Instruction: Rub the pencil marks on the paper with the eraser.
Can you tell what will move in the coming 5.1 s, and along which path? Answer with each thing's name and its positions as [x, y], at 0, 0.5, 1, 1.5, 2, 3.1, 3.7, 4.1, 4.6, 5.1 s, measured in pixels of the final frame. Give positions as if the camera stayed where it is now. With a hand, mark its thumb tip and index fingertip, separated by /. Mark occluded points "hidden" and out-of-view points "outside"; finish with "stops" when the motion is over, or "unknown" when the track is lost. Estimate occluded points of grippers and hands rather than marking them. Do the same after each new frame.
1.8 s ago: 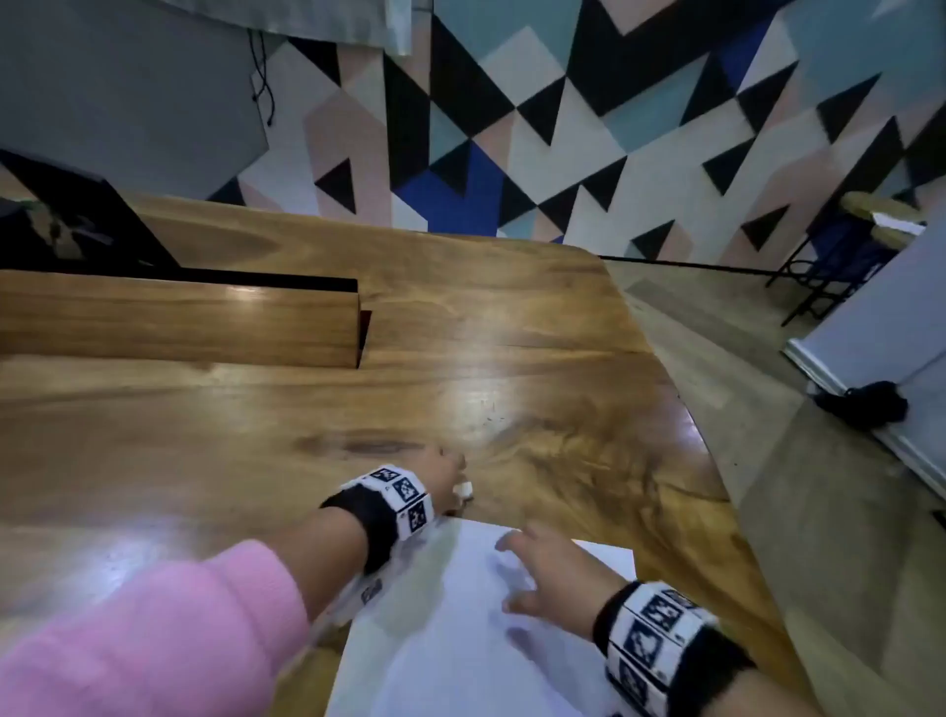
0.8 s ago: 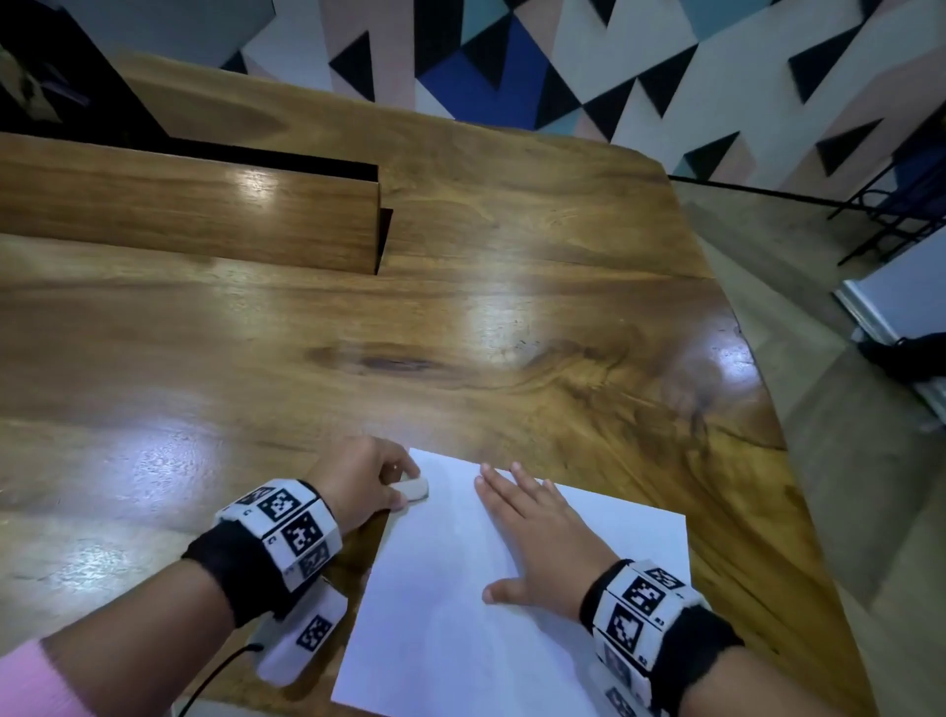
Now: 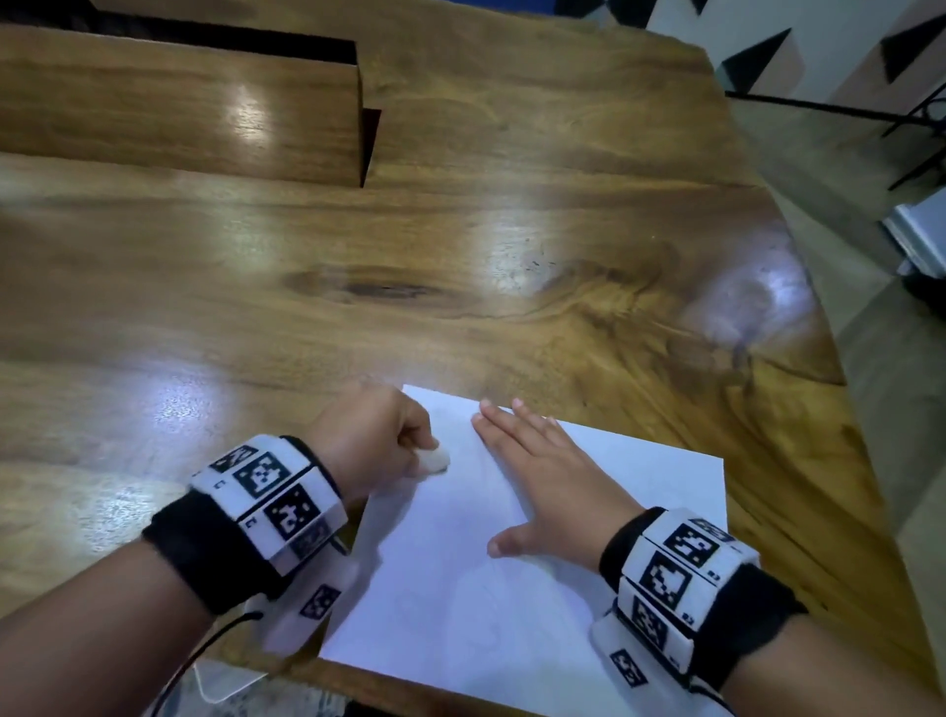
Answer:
small white eraser: [432, 461] [450, 411] [448, 427] [421, 415] [433, 404] [443, 426] [437, 461] [445, 472] [472, 413] [459, 475]
left hand: [447, 457]/[438, 446] [463, 409]/[451, 401] [456, 424]/[447, 421] [423, 416]/[422, 402] [446, 403]/[432, 400] [459, 426]/[445, 422] [448, 462]/[440, 453] [458, 465]/[447, 458] [477, 410]/[469, 403] [470, 472]/[454, 466]
right hand: [478, 541]/[471, 402] [471, 550]/[471, 402] [470, 555]/[471, 400] [464, 559]/[461, 402] [465, 560]/[462, 402] [465, 561]/[473, 398] [486, 558]/[481, 405] stops

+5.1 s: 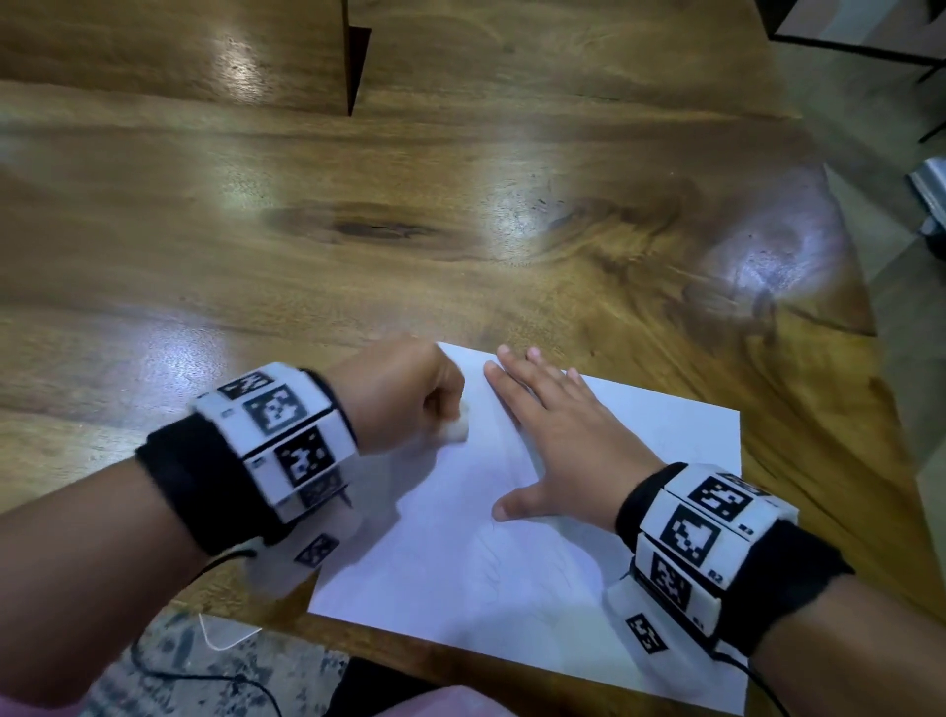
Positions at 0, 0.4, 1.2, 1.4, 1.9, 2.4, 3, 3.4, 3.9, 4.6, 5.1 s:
small white eraser: [454, 426] [452, 441] [449, 439] [483, 369] [479, 409] [464, 447] [485, 392] [475, 410] [460, 473] [475, 465] [470, 455]
left hand: [466, 423]/[449, 416] [464, 439]/[446, 439] [462, 439]/[446, 433] [482, 360]/[483, 357] [479, 406]/[470, 410] [467, 441]/[461, 446] [492, 387]/[483, 396] [482, 408]/[471, 411] [464, 462]/[461, 463] [471, 453]/[466, 456] [470, 443]/[474, 437]

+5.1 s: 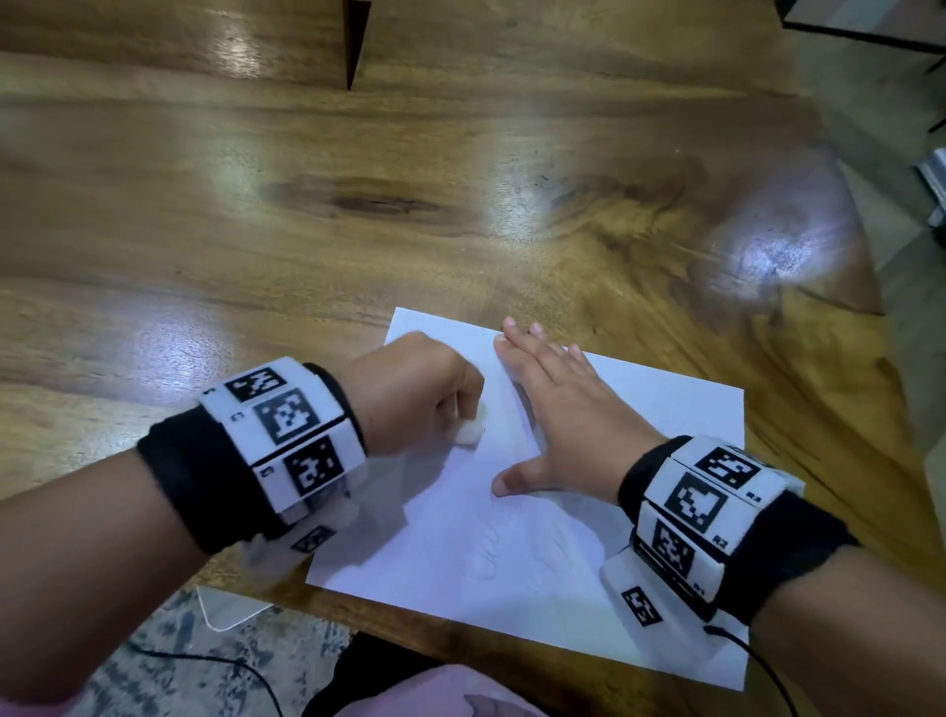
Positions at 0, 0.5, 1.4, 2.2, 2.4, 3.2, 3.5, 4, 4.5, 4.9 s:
small white eraser: [469, 429] [455, 346] [383, 389] [425, 466] [437, 442] [409, 425] [395, 516] [399, 470] [450, 412] [464, 413]
left hand: [469, 417]/[473, 411] [465, 340]/[456, 335] [383, 391]/[388, 373] [443, 460]/[412, 469] [441, 437]/[433, 435] [426, 431]/[416, 424] [406, 525]/[387, 512] [402, 468]/[398, 483] [467, 409]/[447, 409] [472, 403]/[468, 396]
right hand: [482, 489]/[490, 328] [482, 489]/[489, 329] [478, 490]/[446, 367] [476, 512]/[443, 368] [477, 512]/[445, 369] [476, 509]/[450, 362] [476, 510]/[451, 360] [475, 510]/[449, 360] [476, 511]/[453, 360] [477, 510]/[463, 351]

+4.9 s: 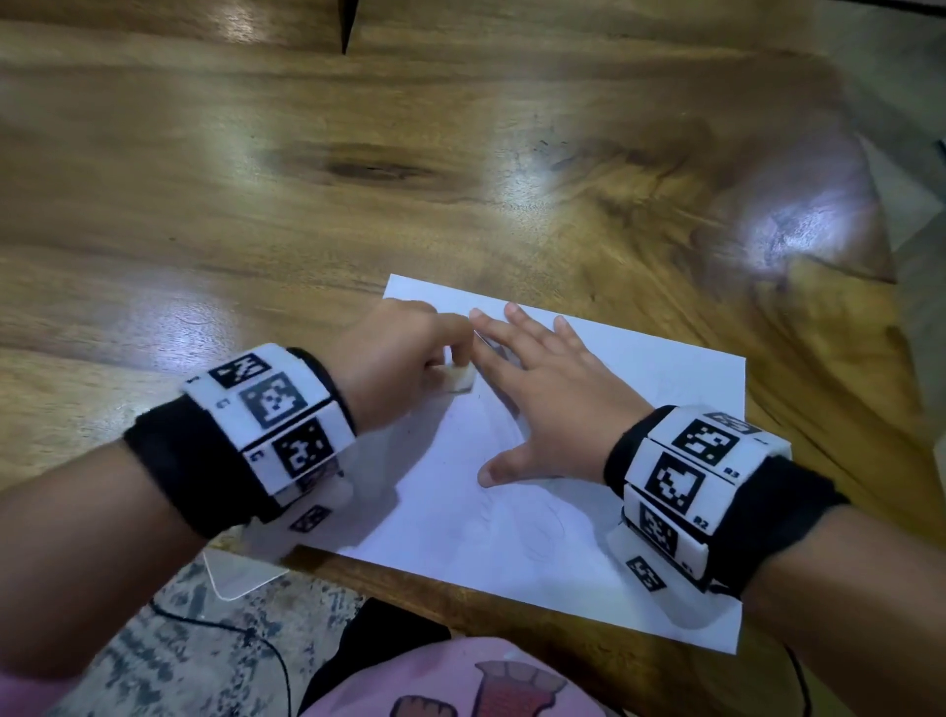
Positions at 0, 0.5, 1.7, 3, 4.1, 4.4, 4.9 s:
small white eraser: [458, 378] [456, 419] [453, 490] [408, 443] [378, 453] [407, 383] [385, 452]
white sheet of paper: [541, 429] [541, 429] [546, 431] [547, 383] stops
left hand: [466, 369]/[462, 362] [466, 418]/[438, 422] [462, 487]/[448, 494] [424, 440]/[412, 429] [384, 454]/[359, 457] [425, 384]/[407, 389] [394, 456]/[364, 469]
right hand: [471, 476]/[457, 318] [470, 477]/[457, 316] [492, 507]/[487, 326] [496, 468]/[469, 309] stops

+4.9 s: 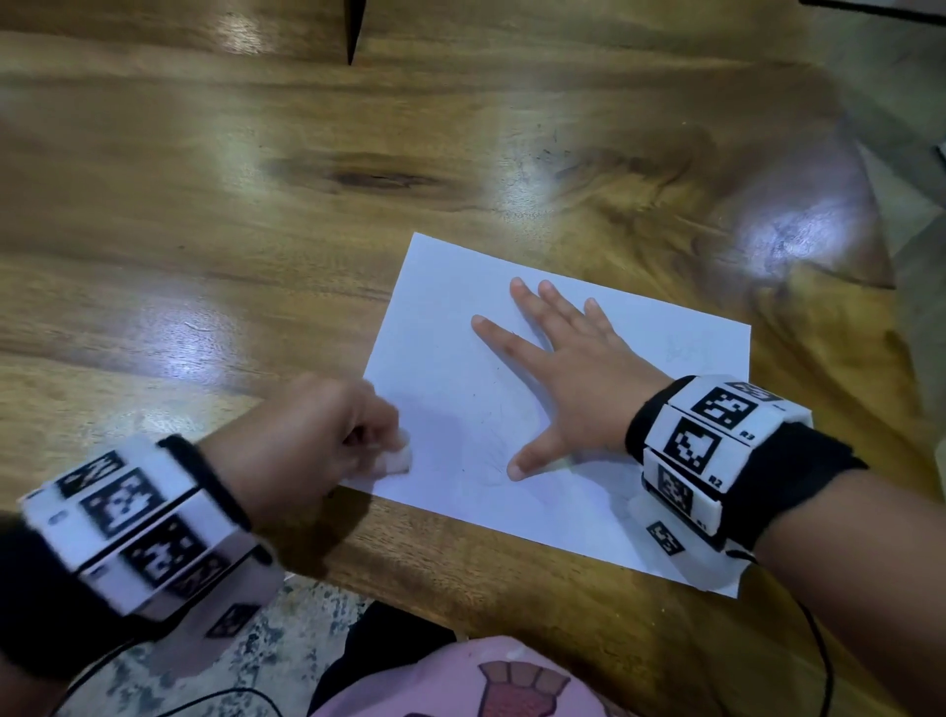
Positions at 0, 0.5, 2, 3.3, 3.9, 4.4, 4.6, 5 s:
small white eraser: [395, 458] [388, 447] [459, 404] [410, 474] [462, 410] [469, 437] [463, 448] [470, 461]
left hand: [403, 462]/[375, 475] [406, 452]/[393, 447] [481, 399]/[465, 396] [430, 472]/[403, 468] [474, 413]/[461, 405] [489, 427]/[466, 438] [474, 440]/[468, 438] [469, 452]/[462, 470]
right hand: [505, 477]/[476, 315] [505, 477]/[476, 314] [493, 484]/[454, 337] [492, 484]/[455, 335] [490, 486]/[453, 336] [492, 485]/[455, 332] [493, 485]/[457, 334] [495, 480]/[488, 301]

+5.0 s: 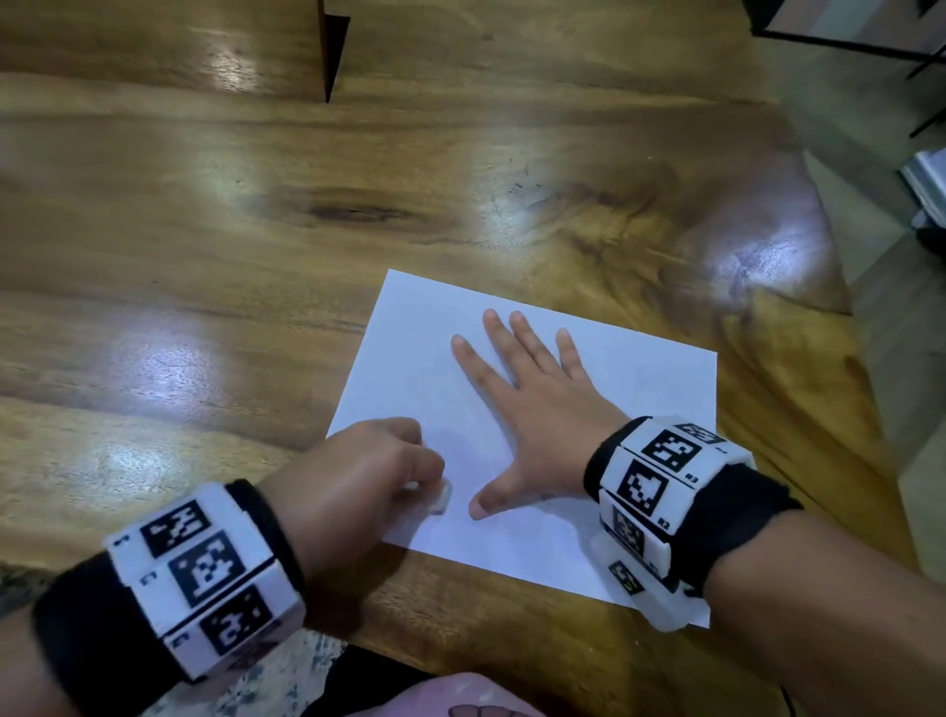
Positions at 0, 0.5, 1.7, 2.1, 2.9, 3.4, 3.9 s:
small white eraser: [438, 497] [468, 364] [499, 347] [499, 373] [499, 368] [524, 334] [488, 404]
left hand: [434, 489]/[432, 504] [453, 357]/[474, 348] [484, 336]/[498, 338] [490, 360]/[502, 361] [493, 356]/[504, 353] [518, 328]/[524, 325] [491, 398]/[488, 387]
right hand: [466, 513]/[459, 333] [510, 491]/[524, 323] [511, 489]/[529, 318] [511, 490]/[534, 316] stops

